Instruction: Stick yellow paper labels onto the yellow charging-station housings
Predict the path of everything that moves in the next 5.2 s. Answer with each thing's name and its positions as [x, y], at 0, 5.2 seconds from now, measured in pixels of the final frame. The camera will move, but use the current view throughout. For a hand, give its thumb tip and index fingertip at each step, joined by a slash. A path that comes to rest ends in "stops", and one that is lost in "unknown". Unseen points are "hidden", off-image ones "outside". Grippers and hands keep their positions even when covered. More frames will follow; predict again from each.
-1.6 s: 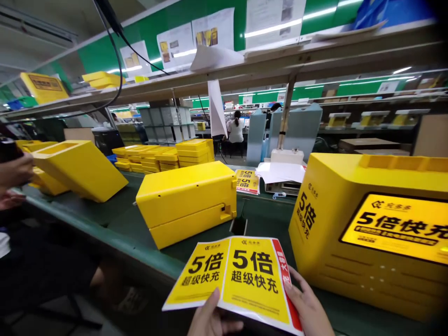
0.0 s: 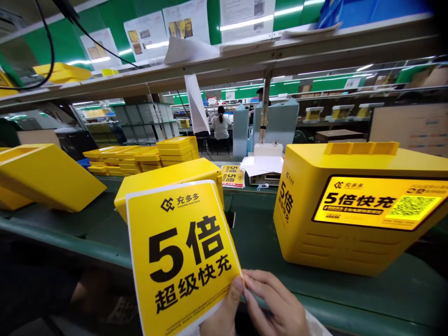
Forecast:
white backing sheet with red strip: [189, 259] [194, 223]
left hand: [233, 277]/[221, 263] [207, 134]/[211, 139]
right hand: [250, 292]/[240, 281] [261, 148]/[265, 146]

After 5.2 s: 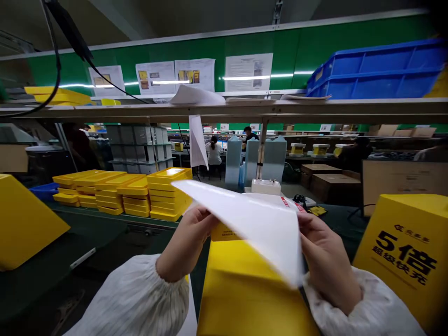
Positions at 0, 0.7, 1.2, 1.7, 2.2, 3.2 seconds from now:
yellow paper label: [242, 219] [251, 203] [247, 227] [246, 232] stops
left hand: [225, 212]/[227, 210] [227, 222]/[218, 227] [228, 239]/[216, 245] [228, 245]/[216, 250] stops
right hand: [288, 225]/[288, 218] [276, 228]/[278, 234] [270, 241]/[281, 253] [271, 248]/[284, 261] stops

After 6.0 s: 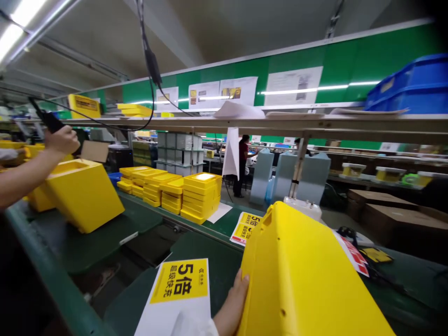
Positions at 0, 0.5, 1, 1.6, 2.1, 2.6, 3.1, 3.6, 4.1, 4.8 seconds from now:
yellow paper label: [181, 280] [183, 285] [141, 321] outside [200, 273] [316, 217] [282, 251] [296, 216] [290, 230] [289, 266]
white backing sheet with red strip: [176, 306] outside outside outside outside [214, 327] stops

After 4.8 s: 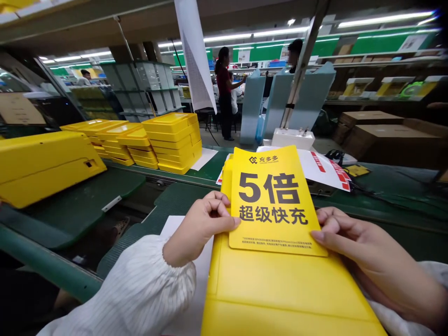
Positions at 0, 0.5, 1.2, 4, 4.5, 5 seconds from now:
yellow charging-station housing: [277, 280] [277, 280] [277, 280] hidden hidden [288, 242]
white backing sheet with red strip: [189, 266] [189, 266] [189, 266] [194, 239] [202, 255] [202, 255]
left hand: [242, 221]/[225, 226] [245, 220]/[225, 225] [243, 223]/[225, 226] [170, 220]/[166, 223] [190, 208]/[202, 209] [239, 185]/[236, 176]

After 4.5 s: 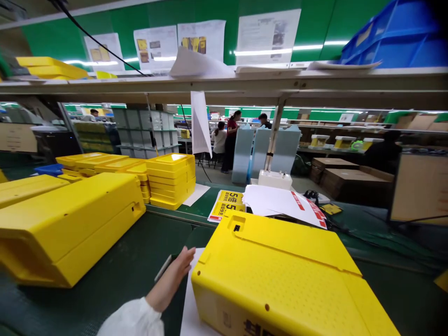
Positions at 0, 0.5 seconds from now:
left hand: [186, 245]/[196, 248] [232, 222]/[228, 213]

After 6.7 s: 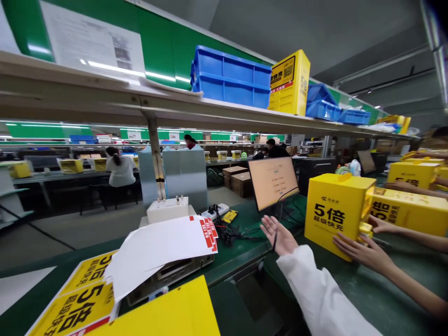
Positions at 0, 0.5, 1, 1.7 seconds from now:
black power cable: [277, 233] [313, 282] outside hidden
right hand: [274, 218]/[268, 217] [315, 249]/[291, 243] unknown

